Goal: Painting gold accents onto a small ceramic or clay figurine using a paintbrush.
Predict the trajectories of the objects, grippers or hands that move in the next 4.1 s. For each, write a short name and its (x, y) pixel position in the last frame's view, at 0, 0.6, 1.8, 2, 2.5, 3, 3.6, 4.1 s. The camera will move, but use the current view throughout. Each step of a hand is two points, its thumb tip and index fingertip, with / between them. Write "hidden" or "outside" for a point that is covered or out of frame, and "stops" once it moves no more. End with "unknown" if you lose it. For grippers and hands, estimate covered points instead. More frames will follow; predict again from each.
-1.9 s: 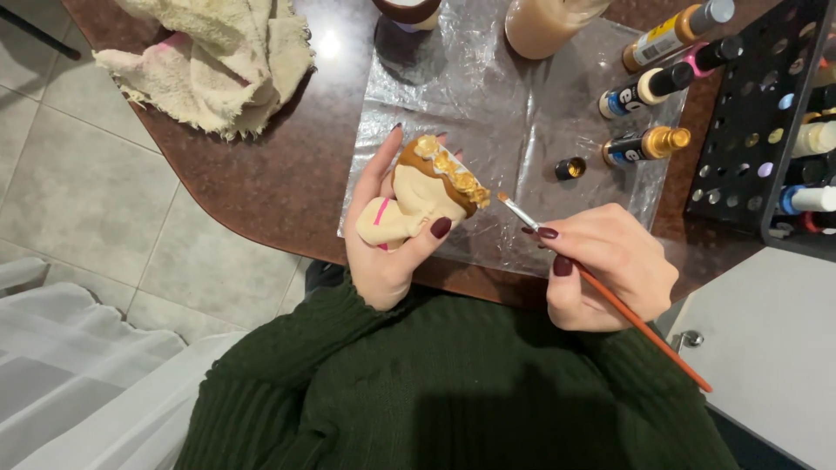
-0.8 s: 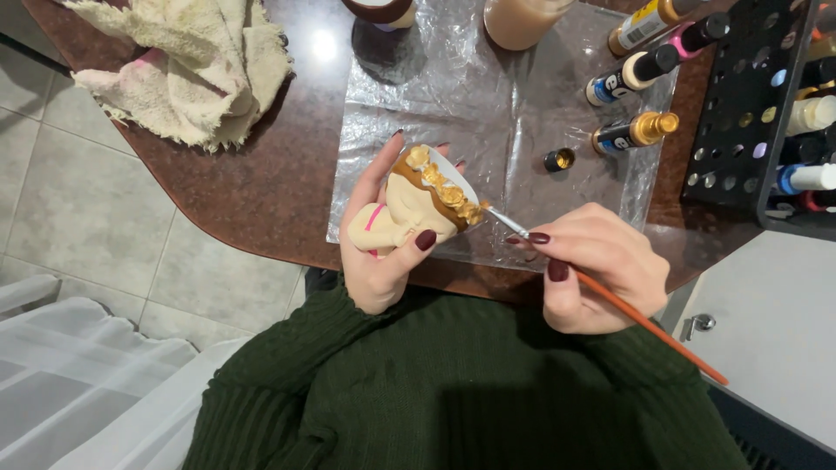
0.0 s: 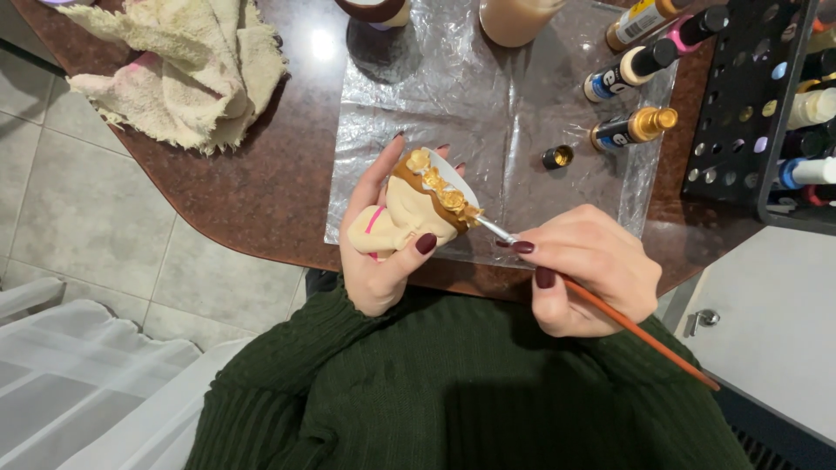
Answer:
ceramic girl figurine with gold flower crown: (415, 206) (417, 206) (425, 228) (425, 232) (430, 235) (439, 247) (438, 249) (435, 229)
paintbrush with orange handle: (593, 300) (598, 303) (634, 304) (640, 306) (649, 313) (672, 307) (670, 307) (698, 227)
left hand: (428, 239)/(399, 138) (432, 238)/(398, 138) (450, 265)/(389, 151) (450, 271)/(387, 153) (459, 275)/(384, 155) (475, 276)/(386, 173) (473, 277)/(386, 174) (448, 268)/(427, 148)
right hand: (537, 257)/(529, 242) (541, 257)/(534, 242) (575, 268)/(566, 252) (576, 271)/(568, 256) (583, 273)/(575, 263) (595, 267)/(582, 264) (594, 272)/(582, 268) (626, 241)/(618, 226)

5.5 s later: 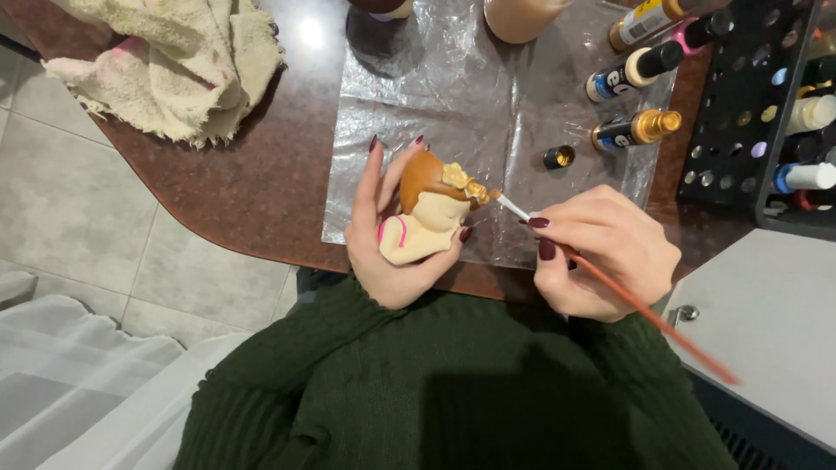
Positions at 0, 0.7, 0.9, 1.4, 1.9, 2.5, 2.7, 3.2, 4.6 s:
ceramic girl figurine with gold flower crown: (430, 209) (425, 206) (426, 206) (427, 206) (425, 206) (419, 215) (416, 226) (423, 236) (423, 237)
paintbrush with orange handle: (613, 286) (574, 283) (573, 287) (576, 288) (580, 291) (635, 283) (633, 279) (637, 319) (650, 317)
left hand: (460, 235)/(373, 145) (458, 230)/(369, 140) (458, 229)/(370, 139) (458, 231)/(372, 138) (455, 231)/(370, 138) (446, 244)/(374, 141) (441, 261)/(383, 147) (445, 271)/(387, 152) (444, 274)/(387, 155)
right hand: (545, 231)/(552, 217) (518, 230)/(521, 216) (519, 233)/(519, 219) (520, 235)/(522, 221) (522, 235)/(524, 220) (566, 231)/(574, 215) (579, 244)/(597, 231) (551, 275)/(560, 266) (556, 270)/(563, 262)

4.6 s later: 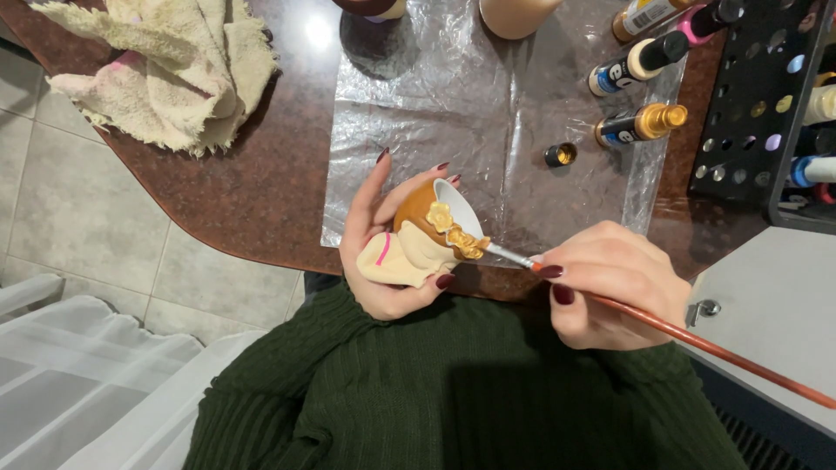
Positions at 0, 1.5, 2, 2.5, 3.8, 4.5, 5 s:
paintbrush with orange handle: (652, 321) (638, 319) (641, 320) (629, 319) (636, 325) (630, 330) (647, 313)
left hand: (444, 276)/(383, 158) (465, 266)/(372, 175) (469, 265)/(376, 178) (467, 265)/(375, 177) (466, 264)/(375, 177) (464, 264)/(375, 176) (470, 263)/(377, 188)

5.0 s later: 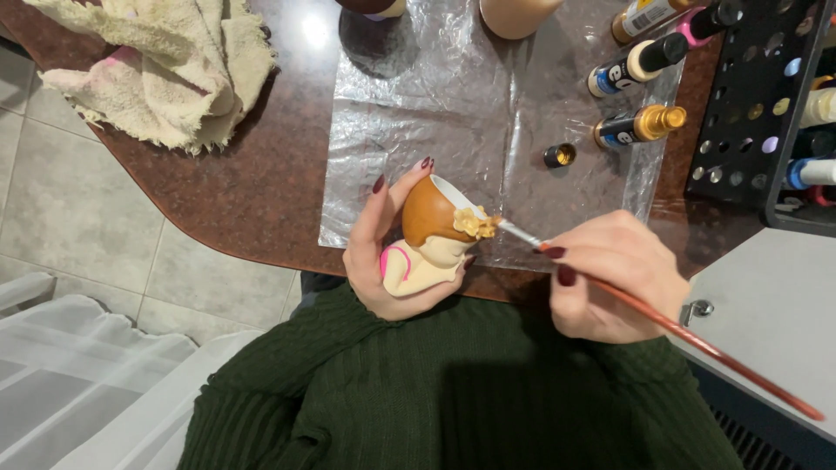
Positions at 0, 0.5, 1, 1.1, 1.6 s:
paintbrush with orange handle: (649, 312) (657, 336) (655, 330) (662, 326) (671, 321)
left hand: (471, 262)/(378, 186) (477, 250)/(393, 213) (477, 249)/(393, 214) (478, 251)/(395, 215) (474, 259)/(385, 207)
right hand: (555, 260)/(563, 253) (555, 277)/(559, 270) (553, 277)/(557, 268) (557, 276)/(560, 267) (588, 270)/(591, 257)

